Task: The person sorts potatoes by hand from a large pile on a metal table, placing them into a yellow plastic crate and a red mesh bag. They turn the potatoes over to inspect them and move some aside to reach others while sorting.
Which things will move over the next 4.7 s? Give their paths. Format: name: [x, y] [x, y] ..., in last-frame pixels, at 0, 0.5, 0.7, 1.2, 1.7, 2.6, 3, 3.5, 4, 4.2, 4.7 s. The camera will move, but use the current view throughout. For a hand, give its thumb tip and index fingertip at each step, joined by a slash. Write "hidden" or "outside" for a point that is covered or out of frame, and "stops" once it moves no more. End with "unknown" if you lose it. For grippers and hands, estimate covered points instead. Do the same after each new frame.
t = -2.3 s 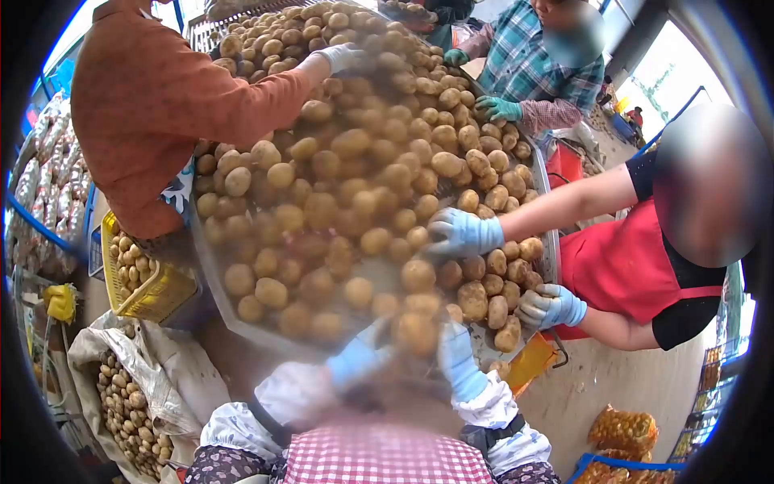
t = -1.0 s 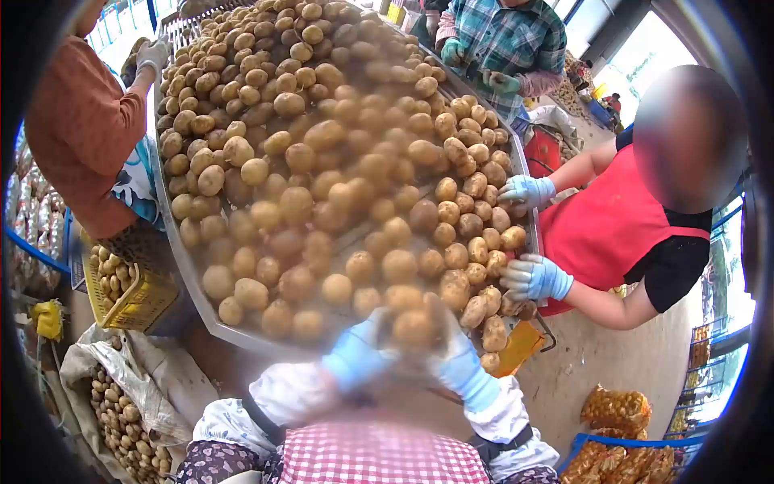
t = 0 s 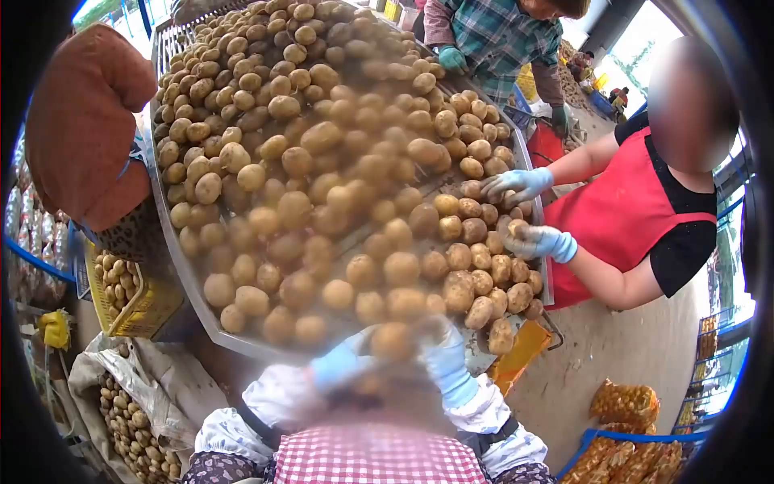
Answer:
handful of potatoes: [389, 345] [299, 312] [302, 313] [304, 317] [326, 312] [311, 322] [330, 320] [331, 319] stops
left hand: [389, 358]/[395, 325] [282, 305]/[309, 305] [282, 310]/[311, 310] [282, 315]/[308, 309] [307, 304]/[331, 304] [316, 330]/[291, 298] [340, 337]/[313, 293] [344, 340]/[314, 296] [344, 336]/[312, 294] stops
right hand: [418, 338]/[417, 321] [449, 319]/[453, 301] [436, 312]/[438, 295] [411, 285]/[424, 253] [504, 319]/[518, 299] [483, 271]/[499, 250] [497, 272]/[502, 258] [475, 219]/[479, 209] [476, 276]/[482, 252] [461, 263]/[474, 239] [484, 241]/[463, 241]

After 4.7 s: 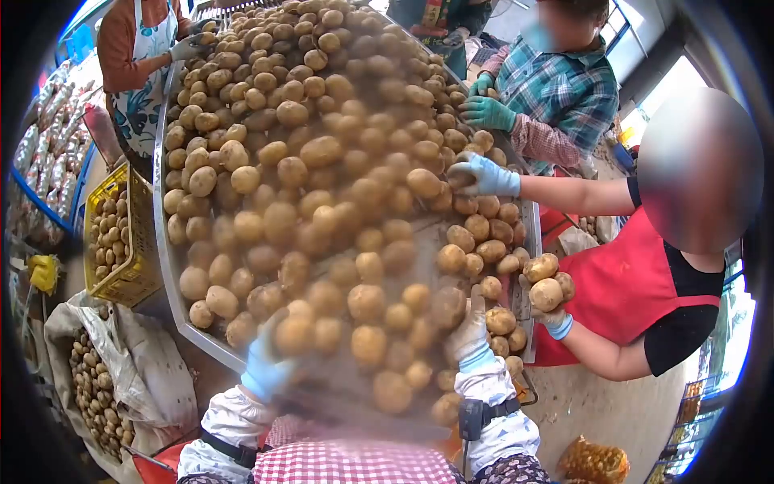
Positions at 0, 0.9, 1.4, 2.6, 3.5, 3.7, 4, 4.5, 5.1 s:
handful of potatoes: [294, 335] [297, 333] [294, 334] [256, 330] [230, 322] [205, 315] [199, 310] [127, 306] [92, 249]
round brown potato: [447, 307] [445, 319] [433, 328] [298, 328] [267, 321] [241, 314] [230, 305] [145, 293] hidden
left hand: [304, 357]/[283, 311] [304, 354]/[282, 308] [303, 355]/[282, 309] [223, 308]/[273, 307] [194, 304]/[249, 309] [174, 292]/[229, 292] [173, 293]/[218, 286] [114, 301]/[137, 283] [92, 261]/[105, 251]
right hand: [467, 292]/[447, 288] [472, 305]/[441, 304] [462, 316]/[433, 309] [290, 329]/[290, 315] [284, 311]/[278, 296] [283, 303]/[278, 287] [238, 310]/[234, 280] [269, 295]/[274, 262] [301, 328]/[309, 292]

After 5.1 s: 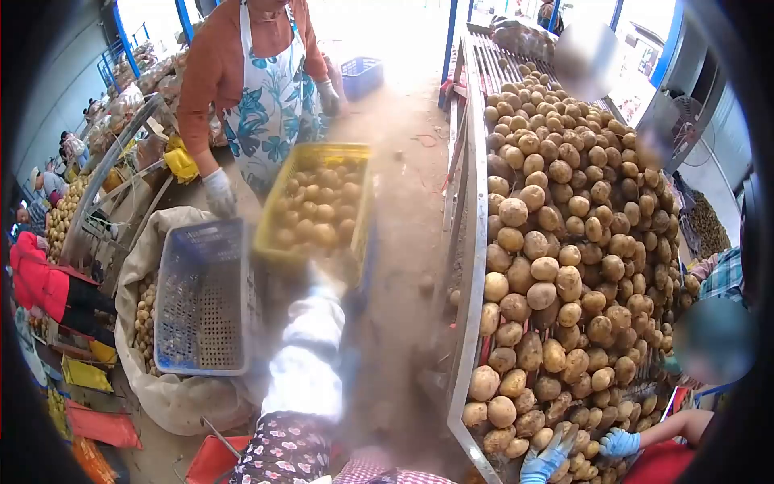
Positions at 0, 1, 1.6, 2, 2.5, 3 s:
left hand: [312, 249]/[332, 245] outside/[562, 468] [535, 478]/[561, 446] outside/[565, 470] outside [541, 481]/[560, 467]
right hand: [533, 445]/[560, 425] outside outside outside outside outside/[579, 480]

